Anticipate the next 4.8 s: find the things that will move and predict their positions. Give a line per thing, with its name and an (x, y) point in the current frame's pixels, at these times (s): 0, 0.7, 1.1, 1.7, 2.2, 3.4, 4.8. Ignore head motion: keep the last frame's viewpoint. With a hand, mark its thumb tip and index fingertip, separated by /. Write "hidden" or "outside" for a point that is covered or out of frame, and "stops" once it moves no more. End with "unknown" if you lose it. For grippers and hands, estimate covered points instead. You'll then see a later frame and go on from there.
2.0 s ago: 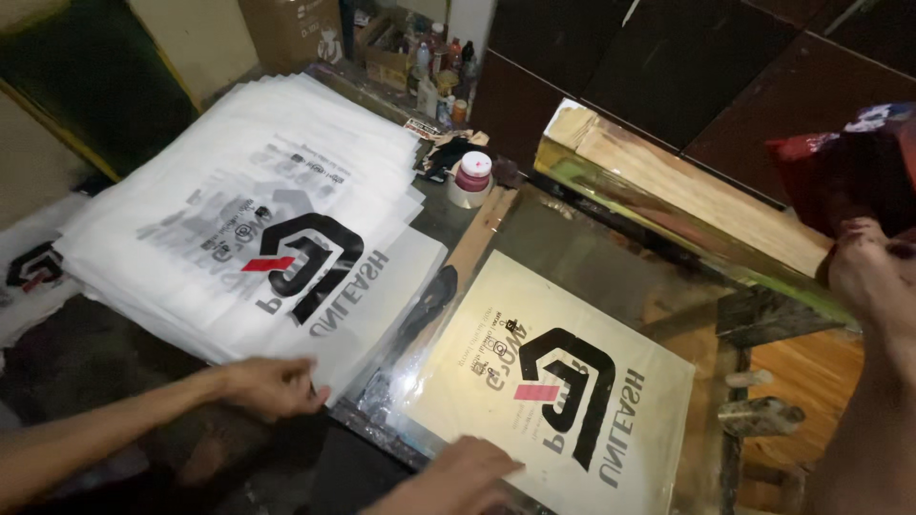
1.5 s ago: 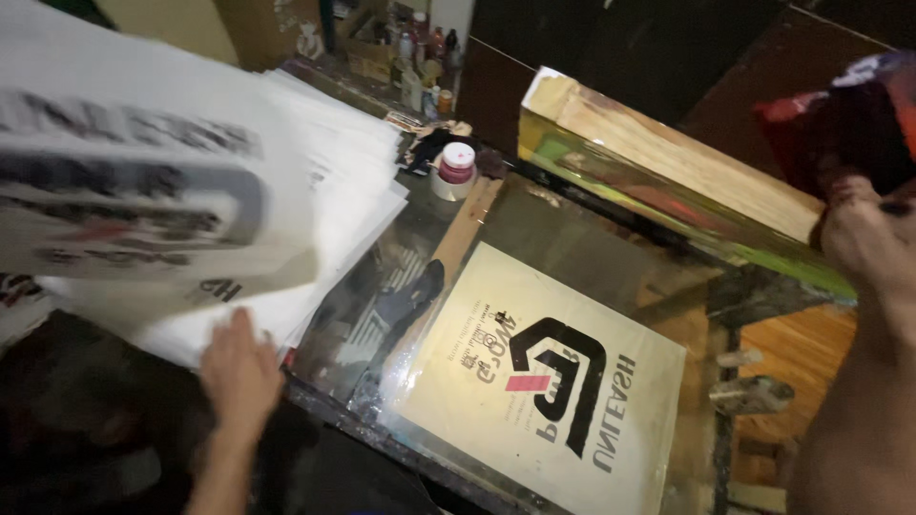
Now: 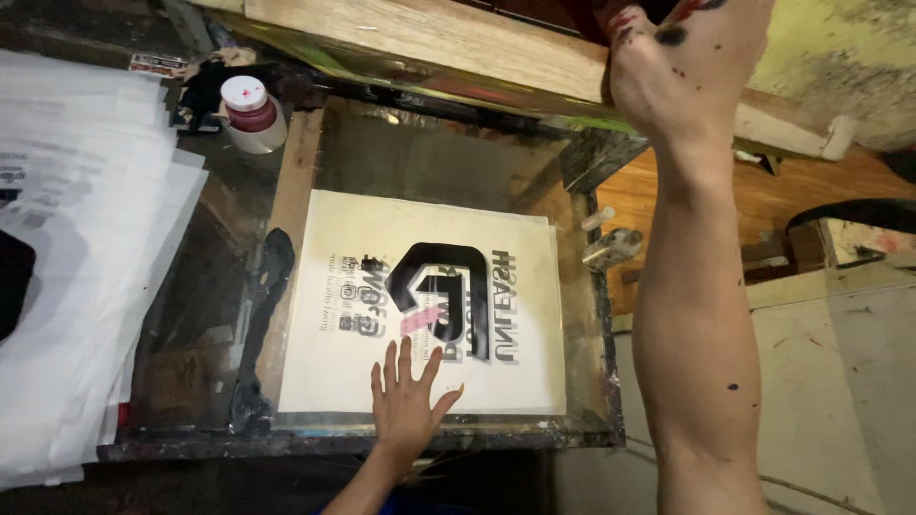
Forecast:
wooden screen printing frame: (501, 72) (511, 71) (505, 70) (430, 231) (428, 241) (431, 231) (477, 125)
red ink-stained squeegee: (637, 7) (618, 9) (622, 14) (451, 323) (451, 253) (415, 343) (599, 31)
translucent printed plastic bag: (422, 303) (424, 306) (427, 305) hidden hidden hidden (243, 318)
left hand: (460, 397)/(440, 355) (456, 394)/(442, 358) (456, 396)/(443, 359) (317, 387)/(291, 369) (325, 403)/(287, 401) (331, 403)/(287, 399) (68, 252)/(24, 273)
right hand: (660, 17)/(709, 23) (660, 13)/(708, 24) (651, 19)/(699, 39) (477, 329)/(459, 307) (465, 273)/(451, 253) (428, 371)/(424, 329) (615, 142)/(636, 44)

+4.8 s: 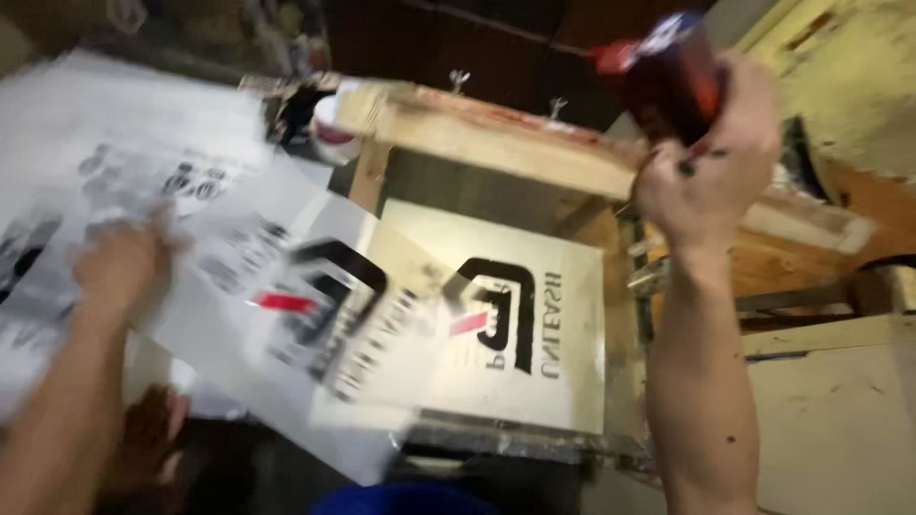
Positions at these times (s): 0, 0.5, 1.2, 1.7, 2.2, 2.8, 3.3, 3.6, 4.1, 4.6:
wooden screen printing frame: (551, 150) (555, 131) (568, 132) (548, 132) (547, 132) (536, 174) (479, 259) (484, 251) (482, 249) (508, 210)
red ink-stained squeegee: (666, 79) (685, 63) (678, 85) (666, 105) (668, 105) (641, 145) (502, 234) (478, 327) (491, 254) (580, 283)
translucent printed plastic bag: (315, 308) (120, 289) hidden hidden hidden hidden hidden hidden hidden hidden
translucent printed plastic bag: hidden (164, 239) (370, 321) (480, 324) (487, 313) (484, 321) stops
left hand: (187, 237)/(151, 251) (377, 453)/(376, 444) (414, 395)/(419, 350) (495, 394)/(488, 355) (503, 392)/(492, 351) (479, 390)/(467, 355) (379, 397)/(345, 398) (379, 397)/(346, 395) (380, 394)/(345, 398) (385, 299)/(372, 283)
right hand: (674, 171)/(698, 90) (684, 115)/(709, 61) (694, 130)/(729, 104) (687, 127)/(735, 138) (690, 127)/(740, 134) (648, 226)/(681, 160) (503, 266)/(505, 238) (489, 355)/(481, 322) (497, 279)/(497, 253) (598, 292)/(598, 269)

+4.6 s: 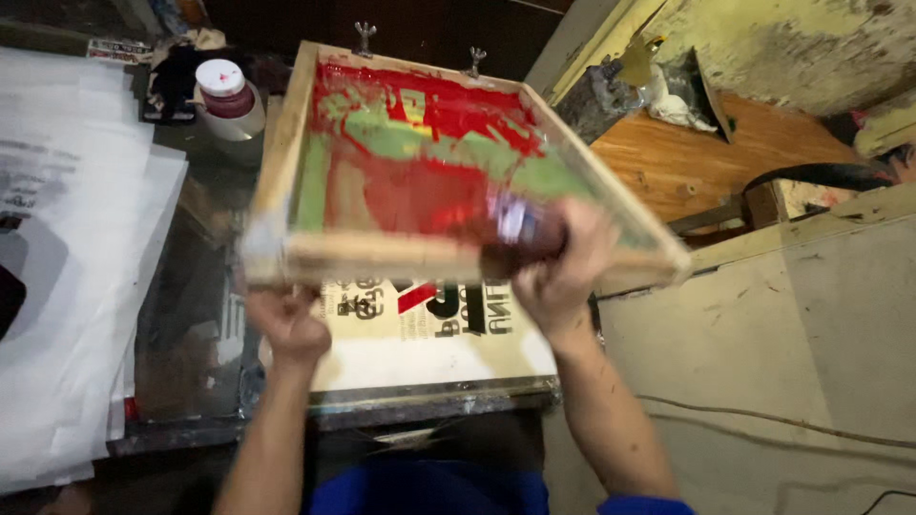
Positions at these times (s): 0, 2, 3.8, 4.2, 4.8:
wooden screen printing frame: (437, 164) (488, 36) hidden hidden (414, 221)
red ink-stained squeegee: (522, 233) outside hidden hidden (447, 177)
translucent printed plastic bag: hidden (200, 316) (426, 280) (425, 280) hidden
left hand: (317, 280)/(299, 264) (318, 334)/(318, 299) (438, 360)/(442, 327) (441, 351)/(443, 314) (322, 374)/(286, 375)
right hand: (540, 239)/(538, 216) outside unknown

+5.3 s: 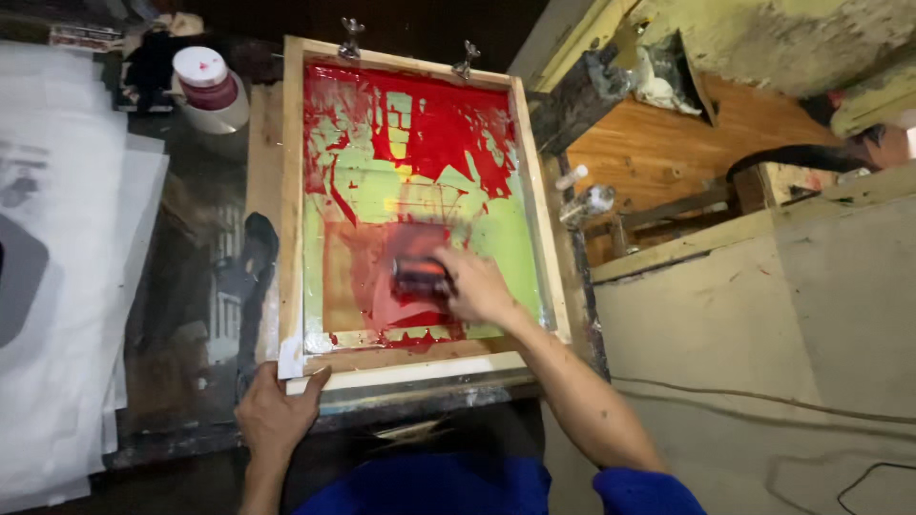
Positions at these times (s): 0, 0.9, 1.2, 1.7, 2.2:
wooden screen printing frame: (418, 207) (437, 183) (498, 104) (495, 57) (470, 29)
red ink-stained squeegee: (429, 275) (492, 294) (608, 45) outside outside
translucent printed plastic bag: hidden (424, 354) (431, 279) (77, 292) outside
left hand: (326, 378)/(286, 386) (313, 331)/(289, 323) (326, 265)/(309, 235) (21, 193)/outside (211, 445)/(194, 440)
right hand: (455, 295)/(428, 279) (509, 317)/(509, 280) (606, 119)/(651, 55) (646, 44)/outside (638, 29)/(636, 43)

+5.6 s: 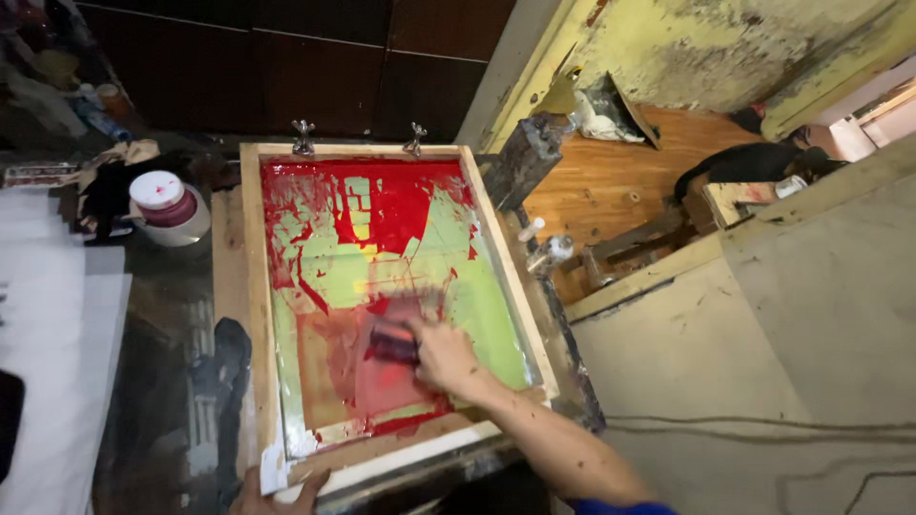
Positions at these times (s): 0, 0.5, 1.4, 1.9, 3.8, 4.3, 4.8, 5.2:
wooden screen printing frame: (389, 293) (386, 279) (388, 277) (402, 260) (413, 86) (455, 117) (445, 118) (437, 115)
red ink-stained squeegee: (401, 342) (391, 403) (390, 286) (482, 352) outside hidden hidden hidden
translucent printed plastic bag: (21, 401) (21, 401) (21, 401) (21, 401) (144, 439) (394, 385) (406, 352) (405, 347)
left hand: (326, 479)/(281, 479) (329, 467)/(267, 462) (328, 468)/(273, 488) (284, 418)/(223, 406) (318, 426)/(308, 415) (356, 381)/(332, 332) (401, 383)/(345, 338) (400, 382)/(347, 338)
right hand: (437, 368)/(408, 335) (407, 429)/(395, 399) (410, 303)/(399, 270) (485, 344)/(497, 338) (543, 18)/(560, 43) (549, 59)/(559, 67) (553, 79)/(580, 87) (556, 81)/(586, 88)

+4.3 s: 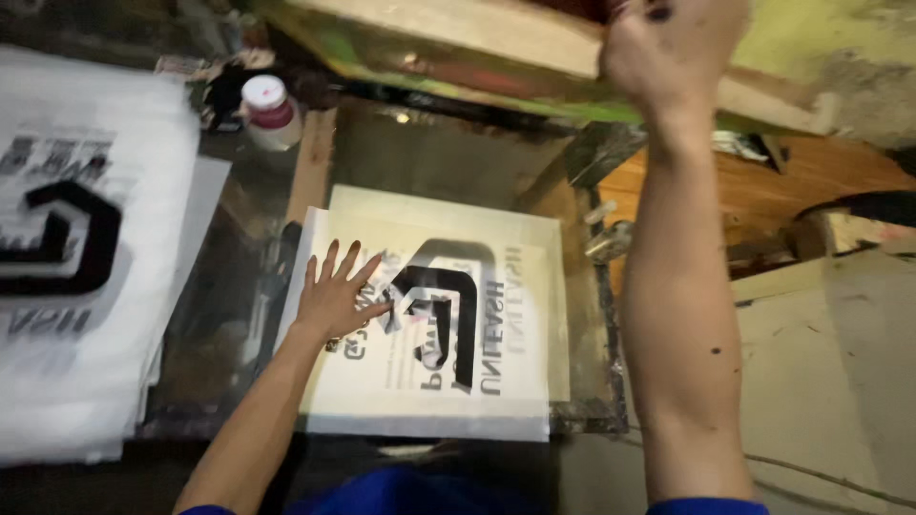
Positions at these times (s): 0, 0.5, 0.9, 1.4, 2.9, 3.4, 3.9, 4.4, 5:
wooden screen printing frame: (530, 60) (517, 55) (510, 49) (500, 104) (440, 234) (439, 231) (433, 234) (482, 120) (514, 104)
red ink-stained squeegee: hidden hidden hidden (586, 32) (428, 286) (420, 333) (445, 324) (585, 65) outside
translucent printed plastic bag: (422, 326) (440, 301) (440, 296) (440, 301) hidden hidden (418, 390) (442, 297) (429, 305)
left hand: (391, 317)/(380, 269) (431, 332)/(390, 278) (430, 331)/(392, 278) (384, 353)/(344, 299) (341, 390)/(300, 395) (340, 386)/(297, 383) (337, 371)/(293, 389) (358, 296)/(345, 266) (326, 305)/(298, 267)
right hand: (643, 6)/(651, 13) (641, 26)/(667, 32) (643, 29)/(672, 32) (610, 100)/(620, 14) (449, 313)/(424, 292) (437, 336)/(430, 307) (465, 352)/(460, 315) (595, 132)/(619, 29) (603, 85)/(615, 5)

